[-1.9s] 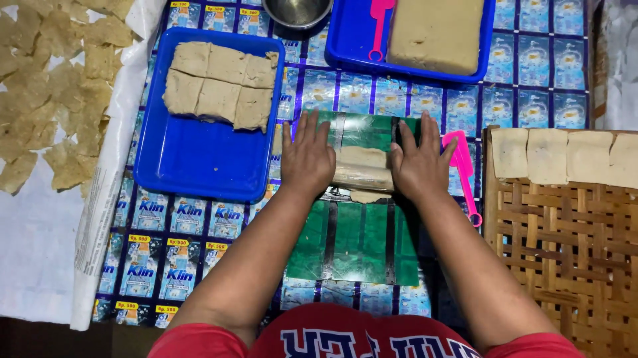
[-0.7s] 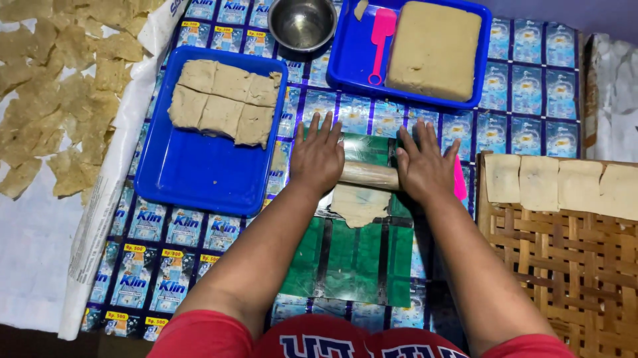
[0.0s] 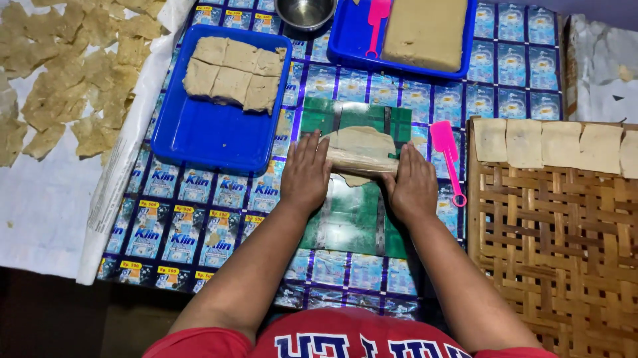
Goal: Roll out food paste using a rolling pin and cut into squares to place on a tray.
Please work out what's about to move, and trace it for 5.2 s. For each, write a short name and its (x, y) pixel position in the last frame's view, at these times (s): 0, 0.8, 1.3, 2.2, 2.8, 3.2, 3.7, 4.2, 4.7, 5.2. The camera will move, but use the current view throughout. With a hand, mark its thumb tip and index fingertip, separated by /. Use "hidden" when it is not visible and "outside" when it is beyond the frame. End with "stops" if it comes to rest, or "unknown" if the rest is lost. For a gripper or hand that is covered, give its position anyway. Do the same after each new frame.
wooden rolling pin: (361, 163) (356, 171) (352, 186) (297, 131) stops
pink plastic spatula: (450, 161) (450, 161) (439, 156) (394, 199) (390, 184) (393, 161) (349, 195) (344, 190) (345, 170) (370, 164)
left hand: (330, 162)/(326, 139) (332, 153)/(324, 136) (319, 196)/(320, 171) (309, 187)/(308, 160) (307, 186)/(308, 160) stops
right hand: (382, 174)/(405, 146) (389, 155)/(403, 136) (431, 158)/(436, 150) (393, 206)/(400, 208) (389, 192)/(396, 191) (392, 167)/(401, 166) (350, 204)/(358, 206) (344, 199)/(351, 197) (346, 181)/(352, 181) (372, 173)/(379, 170)

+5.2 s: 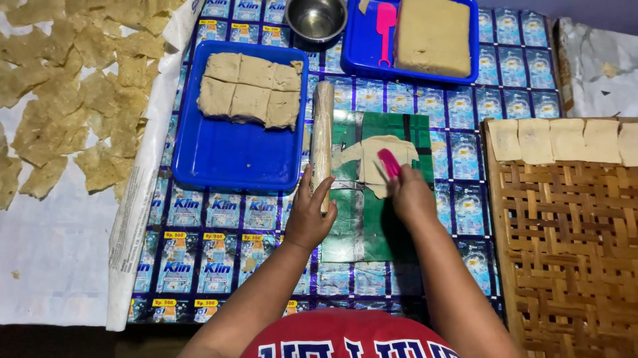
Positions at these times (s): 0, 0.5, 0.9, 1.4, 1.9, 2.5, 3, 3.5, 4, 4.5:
pink plastic spatula: (395, 172) (473, 169) (470, 155) (445, 152) (405, 150) (462, 180) (428, 181) (428, 178) (446, 180) (430, 214)
right hand: (395, 181)/(399, 177) (455, 169)/(459, 165) (455, 156)/(456, 159) (422, 153)/(428, 157) (384, 153)/(389, 153) (446, 185)/(447, 182) (409, 183)/(414, 184) (420, 180)/(414, 167) (427, 171)/(424, 167) (430, 202)/(425, 205)

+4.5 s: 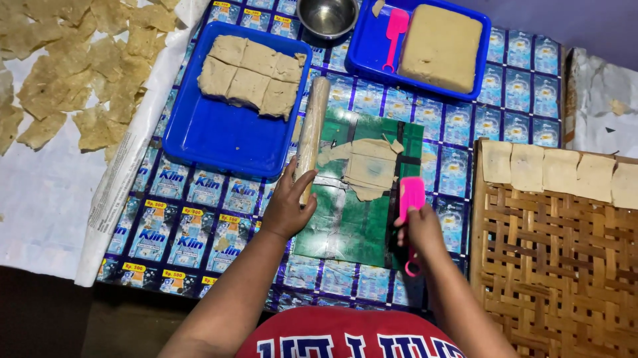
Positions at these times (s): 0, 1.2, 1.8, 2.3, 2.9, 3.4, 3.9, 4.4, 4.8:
pink plastic spatula: (412, 219) (352, 224) (371, 226) (394, 177) (340, 195) (407, 213) (404, 202) (405, 198) (368, 183)
small dough scrap: hidden (328, 199) (329, 198) (329, 198) (329, 198) (329, 198) (345, 189) (325, 202) (325, 202)
left hand: (312, 194)/(317, 171) (313, 192)/(319, 167) (315, 193)/(319, 168) (315, 194)/(320, 169) (311, 190)/(315, 168) (317, 193)/(317, 169) (347, 191)/(355, 170) (365, 168)/(373, 164) (357, 152)/(360, 161)
right hand: (412, 207)/(408, 209) (352, 219)/(351, 216) (377, 217)/(376, 214) (385, 191)/(390, 189) (339, 213)/(346, 203) (410, 231)/(409, 215) (403, 203)/(399, 210) (401, 197)/(398, 206) (370, 201)/(374, 195)

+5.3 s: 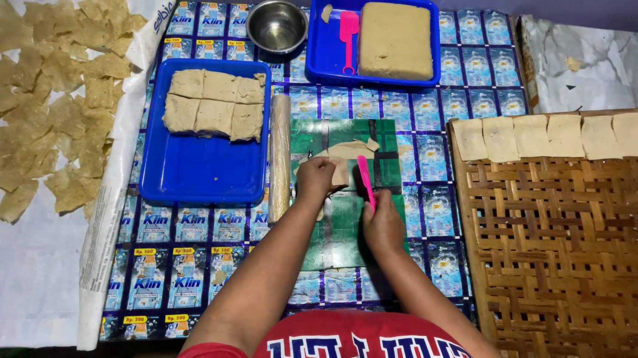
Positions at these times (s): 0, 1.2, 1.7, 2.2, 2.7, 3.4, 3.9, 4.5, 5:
pink plastic spatula: (369, 189) (372, 192) (372, 192) (372, 192) (372, 192) (372, 192) (372, 192) (374, 184) (321, 184)
thin rolled dough sheet: (337, 173) (488, 203) (506, 194) (506, 190) (509, 192) (502, 194) (486, 182) stops
small dough scrap: (311, 214) (311, 214) (311, 214) (311, 214) (311, 214) (311, 214) (311, 214) (330, 189) (292, 192)
left hand: (332, 165)/(331, 163) (479, 186)/(489, 175) (502, 175)/(510, 157) (491, 171)/(486, 164) (490, 175)/(483, 180) (484, 176)/(481, 178) (481, 167)/(475, 176) (344, 217)/(335, 186) (323, 213)/(315, 198)
right hand: (368, 206)/(376, 198) (503, 216)/(504, 210) (503, 215)/(511, 210) (506, 211)/(511, 209) (528, 205)/(527, 205) (511, 210)/(521, 212) (513, 234)/(524, 231) (384, 207)/(380, 185) (338, 201)/(326, 183)

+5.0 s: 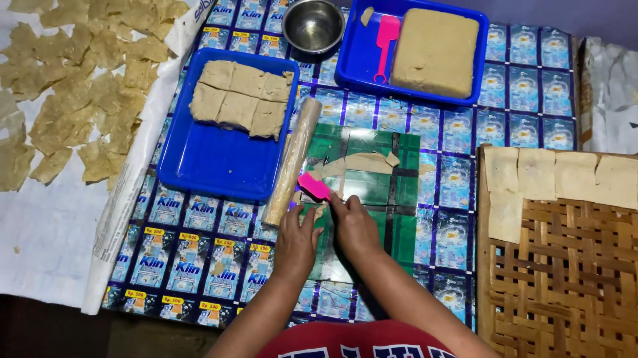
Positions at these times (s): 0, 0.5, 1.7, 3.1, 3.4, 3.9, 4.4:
pink plastic spatula: (325, 195) (374, 179) (277, 203) (223, 139) (266, 150) (406, 131) (400, 135)
small cut dough block: (267, 119) (267, 119) (267, 119) (250, 106) (234, 103) (378, 146) (382, 153)
long dough trimming: (353, 162) (369, 164) (368, 159) (368, 159) (368, 159) hidden hidden
left hand: (321, 227)/(315, 210) (335, 178)/(340, 168) (263, 197)/(261, 193) (251, 112)/(245, 109) (236, 104)/(224, 97) (377, 138)/(380, 126) (375, 134)/(371, 130)
right hand: (340, 216)/(331, 195) (379, 199)/(375, 182) (285, 199)/(281, 208) (252, 162)/(249, 135) (291, 180)/(290, 148) (383, 150)/(398, 134) (380, 151)/(393, 145)

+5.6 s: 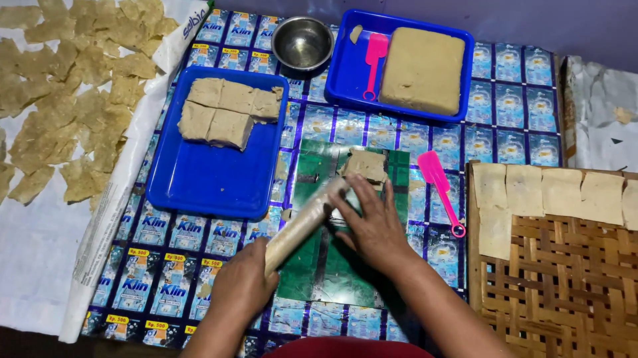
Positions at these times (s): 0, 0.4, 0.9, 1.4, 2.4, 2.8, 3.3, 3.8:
wooden rolling pin: (296, 232) (357, 185) (365, 182) (365, 187) (365, 190) (361, 200) (353, 205) (353, 205)
left hand: (269, 277)/(264, 248) (340, 203)/(339, 173) (343, 154)/(336, 160) (339, 158)/(332, 170) (338, 151)/(330, 137) (330, 170)/(327, 147) (321, 186)/(315, 164) (321, 176)/(317, 153)
right hand: (337, 232)/(329, 193) (386, 194)/(405, 173) (401, 167)/(408, 173) (400, 172)/(406, 181) (398, 157)/(403, 132) (393, 176)/(398, 149) (382, 192)/(391, 165) (383, 181)/(396, 154)

